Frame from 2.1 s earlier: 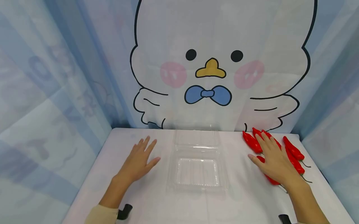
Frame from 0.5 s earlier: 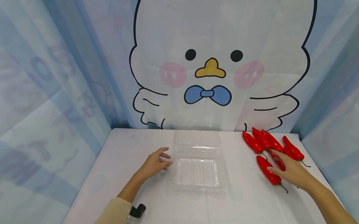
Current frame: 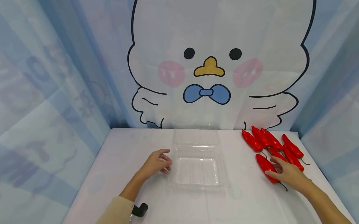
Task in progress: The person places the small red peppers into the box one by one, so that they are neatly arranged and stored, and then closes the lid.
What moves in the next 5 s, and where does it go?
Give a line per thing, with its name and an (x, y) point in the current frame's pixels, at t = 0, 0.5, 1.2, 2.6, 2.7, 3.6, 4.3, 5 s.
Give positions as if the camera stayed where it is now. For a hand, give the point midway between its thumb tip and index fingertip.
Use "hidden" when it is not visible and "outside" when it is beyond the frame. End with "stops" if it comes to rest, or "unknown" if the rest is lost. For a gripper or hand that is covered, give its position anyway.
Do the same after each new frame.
small red pepper: (268, 169) (267, 169) (267, 169) (259, 155) (257, 153) (229, 146) (205, 149) (197, 157)
right hand: (267, 165) (267, 167) (267, 168) (260, 157) (259, 156) (232, 148) (210, 150) (201, 157)

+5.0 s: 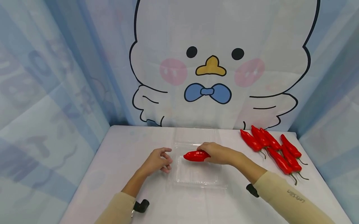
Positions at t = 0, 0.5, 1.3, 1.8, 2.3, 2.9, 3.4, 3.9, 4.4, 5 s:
right hand: (201, 156) (199, 158) (199, 158) (199, 158) (200, 157) (210, 154) (226, 151) (250, 151) (272, 154) (277, 158)

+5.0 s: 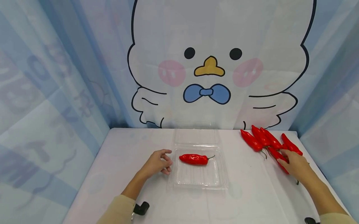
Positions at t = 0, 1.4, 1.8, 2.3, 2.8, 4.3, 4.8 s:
small red pepper: (280, 161) (277, 164) (277, 166) (275, 167) (280, 166) (258, 143) (238, 142)
right hand: (279, 158) (278, 164) (276, 165) (274, 166) (279, 166) (257, 144) (240, 144)

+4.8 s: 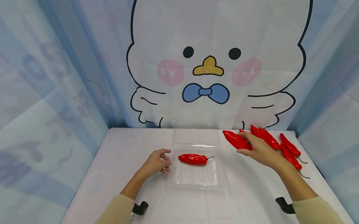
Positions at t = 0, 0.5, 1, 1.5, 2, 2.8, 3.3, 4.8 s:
small red pepper: (237, 141) (223, 146) (206, 151) (199, 160) (196, 165) (193, 167) (192, 169) (190, 166)
right hand: (238, 144) (225, 148) (209, 154) (202, 161) (199, 166) (196, 168) (196, 168) (193, 167)

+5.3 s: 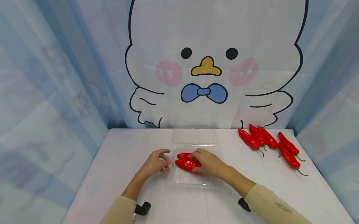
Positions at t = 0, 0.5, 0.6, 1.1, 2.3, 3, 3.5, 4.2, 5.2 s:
small red pepper: (289, 157) (289, 157) (289, 157) (289, 157) (288, 156) (288, 155) (288, 156) (291, 158) (280, 143)
right hand: (193, 165) (205, 155) (210, 153) (243, 140) (286, 152) (288, 159) (288, 159) (292, 162) (279, 146)

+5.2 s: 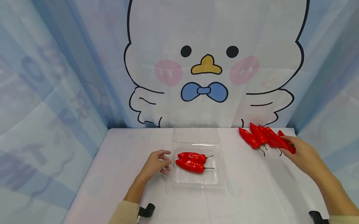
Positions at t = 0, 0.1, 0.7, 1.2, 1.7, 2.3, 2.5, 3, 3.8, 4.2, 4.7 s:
small red pepper: (282, 142) (278, 140) (245, 137) (220, 147) (201, 158) (193, 168) (192, 171) (190, 175) stops
right hand: (280, 146) (277, 144) (248, 141) (224, 151) (205, 160) (197, 172) (197, 173) (195, 175) (194, 173) (203, 165) (225, 152)

